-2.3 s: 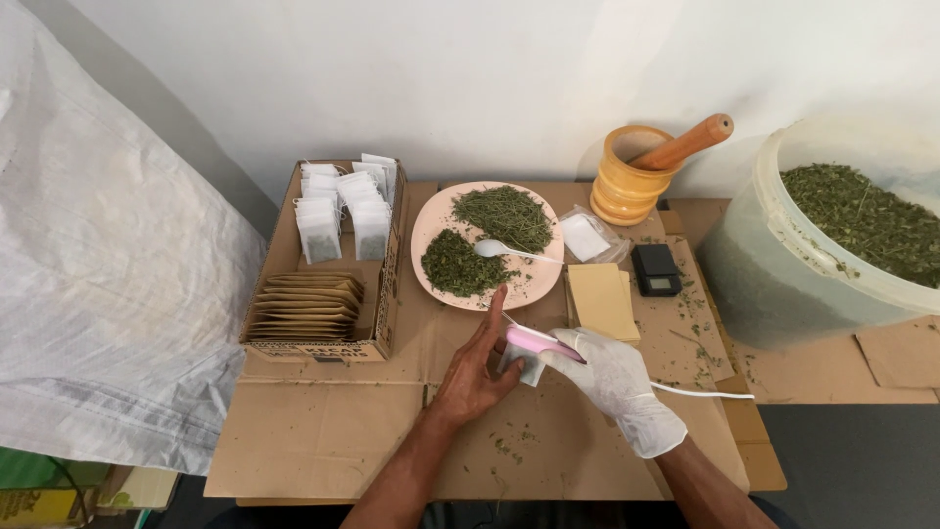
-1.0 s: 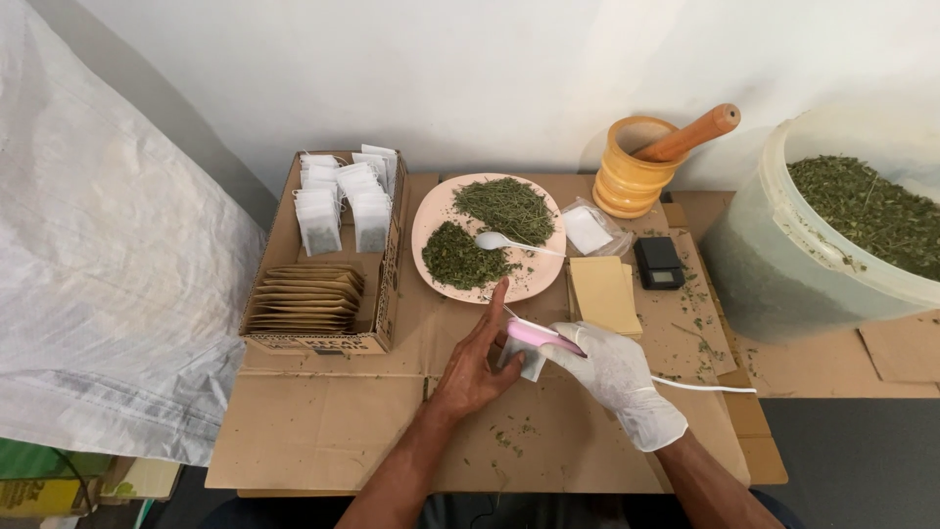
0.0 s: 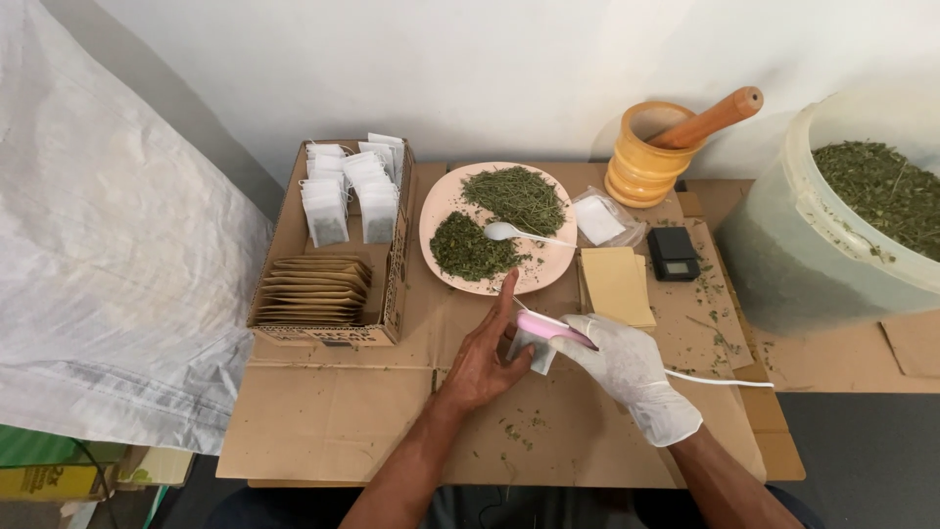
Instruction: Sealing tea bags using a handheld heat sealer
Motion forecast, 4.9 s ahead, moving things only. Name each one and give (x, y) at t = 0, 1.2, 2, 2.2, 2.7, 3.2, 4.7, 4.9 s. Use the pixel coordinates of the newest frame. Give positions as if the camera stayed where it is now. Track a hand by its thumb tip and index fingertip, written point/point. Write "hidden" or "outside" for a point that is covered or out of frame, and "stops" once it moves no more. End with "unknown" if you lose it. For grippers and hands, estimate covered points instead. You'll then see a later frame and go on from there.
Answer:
pink handheld heat sealer: (573, 335) (579, 334) (584, 367) (579, 364) (585, 370) stops
white filled tea bag: (533, 350) (531, 338) (482, 299) (483, 302) (489, 305) (493, 306) (529, 319) (554, 331)
brown paper sachet: (615, 287) (615, 287) (615, 287) (615, 287) (615, 287) (615, 287) (593, 300) (559, 295)
left hand: (529, 352)/(511, 274) (526, 345)/(504, 268) (481, 310)/(426, 247) (479, 310)/(428, 249) (483, 313)/(438, 247) (486, 317)/(444, 250) (518, 328)/(484, 246) (542, 338)/(524, 252)
right hand: (553, 340)/(560, 318) (558, 339)/(566, 312) (564, 385)/(574, 341) (558, 385)/(569, 333) (626, 328)/(617, 290) (614, 342)/(610, 299) (636, 291)/(611, 284) (595, 311)/(577, 308)

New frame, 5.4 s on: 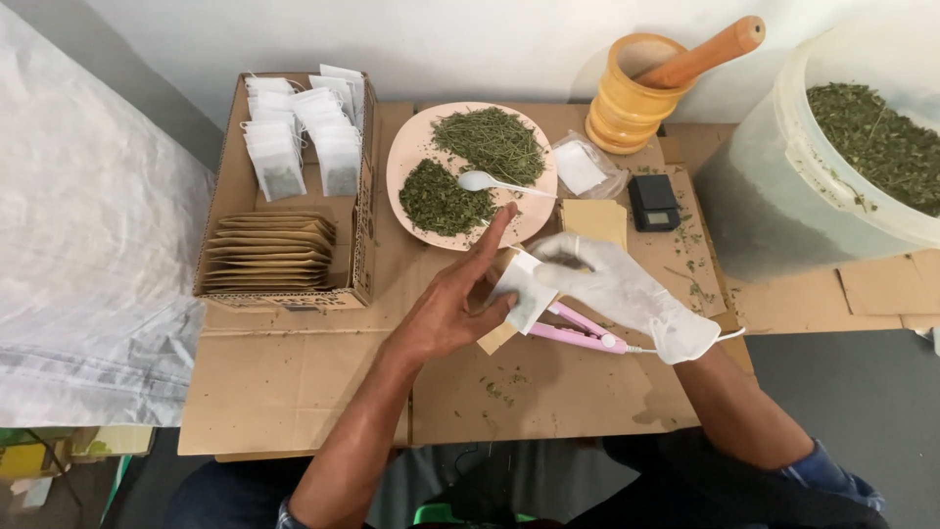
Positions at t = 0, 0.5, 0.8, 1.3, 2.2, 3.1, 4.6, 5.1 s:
white filled tea bag: (523, 291) (550, 240) (554, 241) (555, 279) (562, 292) (562, 300) (522, 266) (517, 282)
brown paper sachet: (496, 316) (482, 305) (479, 313) (483, 317) (471, 333) (483, 338) (462, 291) (453, 286)
left hand: (510, 297)/(503, 206) (485, 289)/(434, 193) (485, 290)/(487, 241) (504, 299)/(533, 258) (485, 327)/(527, 278) (512, 337)/(544, 283) (440, 271)/(430, 215) (431, 270)/(405, 209)
right hand: (532, 272)/(526, 260) (559, 213)/(568, 152) (570, 235)/(566, 165) (561, 269)/(542, 187) (569, 279)/(540, 199) (561, 282)/(545, 270) (522, 247)/(524, 230) (509, 255)/(491, 247)

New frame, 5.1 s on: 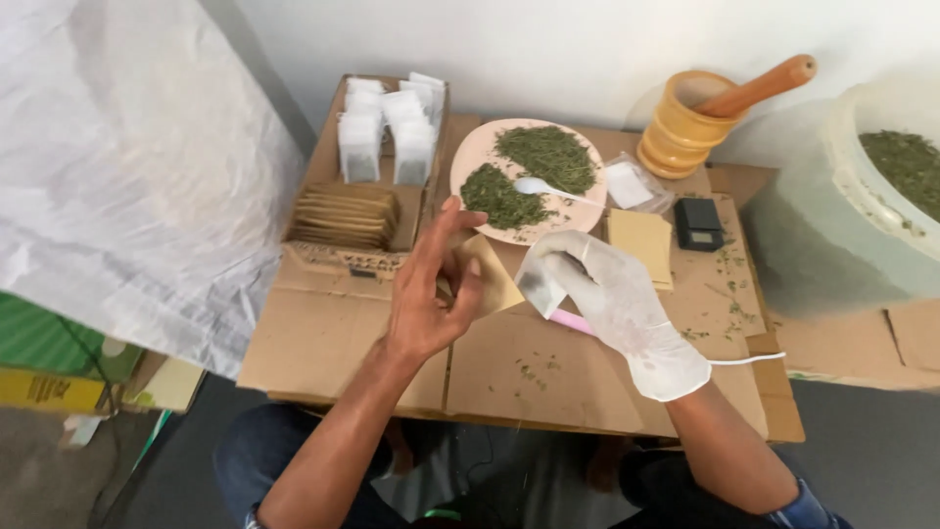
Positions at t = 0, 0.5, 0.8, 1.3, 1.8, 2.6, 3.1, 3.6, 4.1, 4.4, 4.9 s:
white filled tea bag: (542, 284) (529, 293) (511, 298) (523, 337) (536, 337) (540, 346) (546, 355) (552, 335) (537, 341) (536, 344) (541, 348)
brown paper sachet: (483, 279) (473, 288) (473, 297) (492, 309) (502, 306) (505, 313) (507, 326) (498, 302) stops
left hand: (465, 262)/(451, 199) (461, 277)/(451, 217) (475, 302)/(459, 238) (508, 322)/(521, 281) (499, 308)/(516, 289) (513, 336)/(526, 291) (502, 358)/(530, 284) (449, 293)/(457, 261) (470, 295)/(491, 305) (457, 303)/(477, 304) (499, 328)/(467, 228)
right hand: (537, 257)/(521, 249) (537, 286)/(510, 289) (509, 295)/(497, 292) (517, 310)/(504, 310) (513, 310)/(516, 318) (516, 304)/(520, 325) (532, 316)/(527, 321) (542, 297)/(548, 296) (544, 301)/(549, 317) (527, 302)/(538, 324) (534, 295)/(551, 305)

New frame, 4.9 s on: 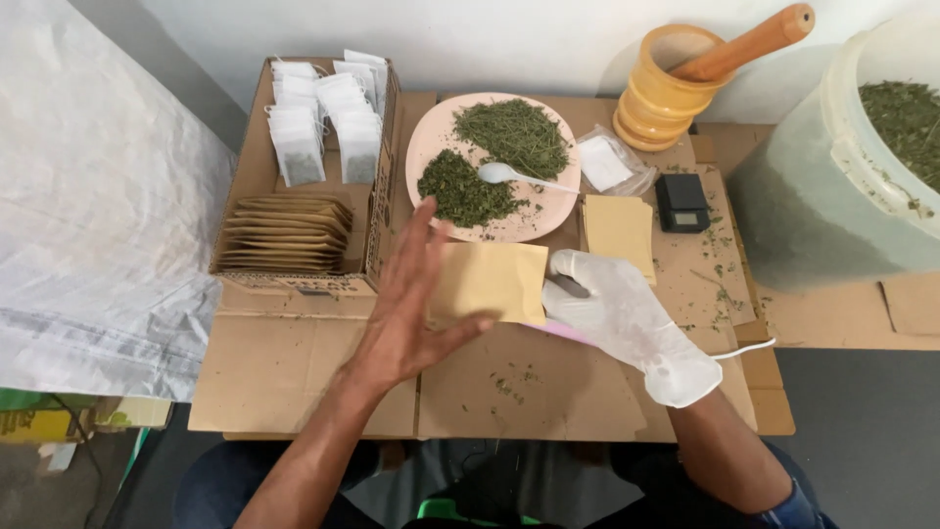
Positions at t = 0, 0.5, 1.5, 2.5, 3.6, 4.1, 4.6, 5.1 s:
white filled tea bag: (538, 333) (543, 335) (534, 347) (537, 288) (553, 274) (552, 267) (549, 268) (547, 261)
brown paper sachet: (489, 282) (491, 297) (497, 317) (495, 300) (514, 298) (517, 299) (517, 297) (518, 291)
left hand: (492, 316)/(448, 214) (513, 334)/(549, 251) (524, 348)/(549, 283) (533, 328)/(519, 233) (553, 338)/(525, 221) (556, 330)/(519, 219) (563, 332)/(521, 213) (566, 325)/(517, 210)
right hand: (529, 279)/(548, 287) (516, 296)/(526, 286) (527, 317)/(531, 322) (532, 285)/(524, 269) (550, 276)/(541, 261) (567, 262)/(557, 247) (555, 266)/(552, 255) (542, 277)/(537, 248)

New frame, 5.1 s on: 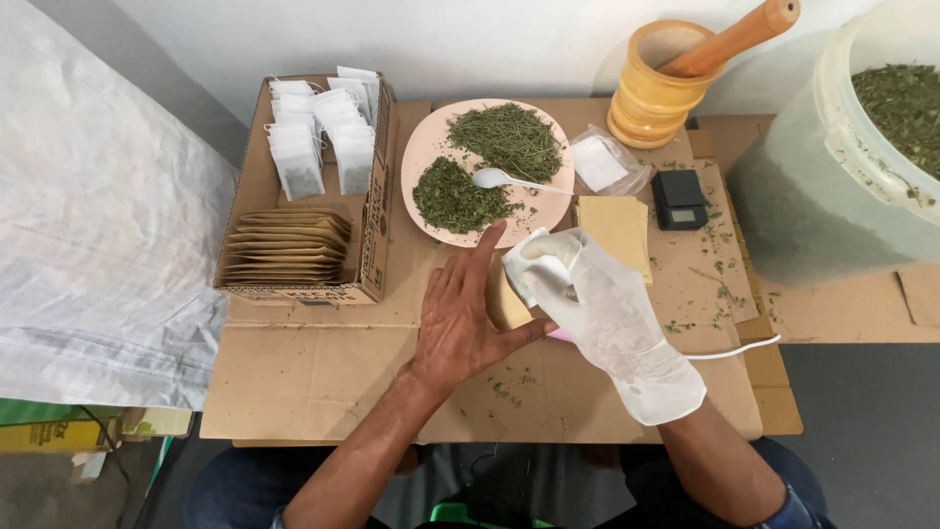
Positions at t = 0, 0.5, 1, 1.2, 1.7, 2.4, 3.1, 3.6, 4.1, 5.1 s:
white filled tea bag: (529, 269) (519, 269) (521, 270) (517, 271) (519, 265) (533, 259) (571, 242) (569, 252) (560, 264) (558, 265)
brown paper sachet: (505, 298) (503, 291) (496, 285) (494, 283) (489, 277) (486, 273) (495, 256) (492, 258) (488, 270) (487, 275)
left hand: (553, 331)/(501, 219) (540, 307)/(487, 215) (531, 298)/(497, 223) (527, 294)/(497, 215) (529, 287)/(497, 226) (537, 295)/(454, 197) (436, 263)/(465, 270) (428, 253)/(458, 263) (421, 248)/(437, 302) (423, 263)/(447, 297)
right hand: (525, 284)/(518, 257) (524, 274)/(524, 210) (519, 268)/(524, 262) (522, 273)/(531, 257) (516, 266)/(515, 262) (510, 268)/(519, 263) (528, 267)/(538, 255) (522, 277)/(530, 262) (515, 282)/(516, 277) (546, 267)/(523, 253)

